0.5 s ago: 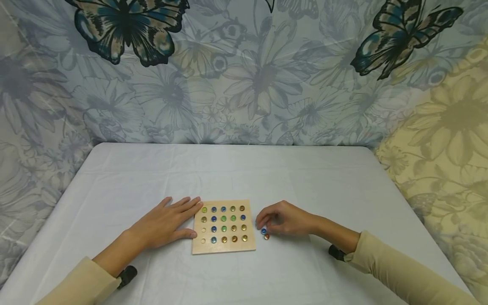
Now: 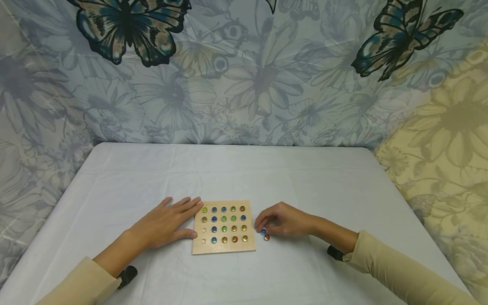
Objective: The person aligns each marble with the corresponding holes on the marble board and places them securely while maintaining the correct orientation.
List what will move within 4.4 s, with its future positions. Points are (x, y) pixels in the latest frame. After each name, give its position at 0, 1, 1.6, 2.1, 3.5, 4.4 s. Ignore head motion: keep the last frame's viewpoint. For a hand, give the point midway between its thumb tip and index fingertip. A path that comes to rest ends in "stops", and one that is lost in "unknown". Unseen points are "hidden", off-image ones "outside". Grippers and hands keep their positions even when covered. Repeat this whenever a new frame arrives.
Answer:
blue glass marble: (264, 232) (248, 221) (230, 224) (218, 225) (204, 229) (204, 230)
right hand: (267, 233) (251, 221) (233, 224) (222, 225) (206, 230) (250, 228)

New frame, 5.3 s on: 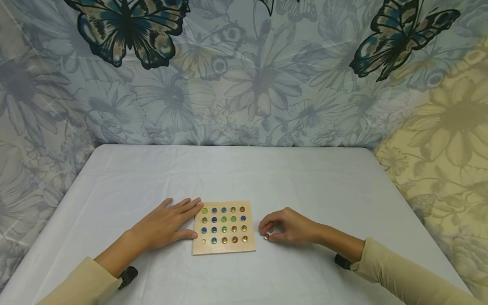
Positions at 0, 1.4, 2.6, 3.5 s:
amber glass marble: (266, 237) (239, 233) (208, 240) (202, 241)
right hand: (270, 237) (243, 234) (211, 240) (203, 242)

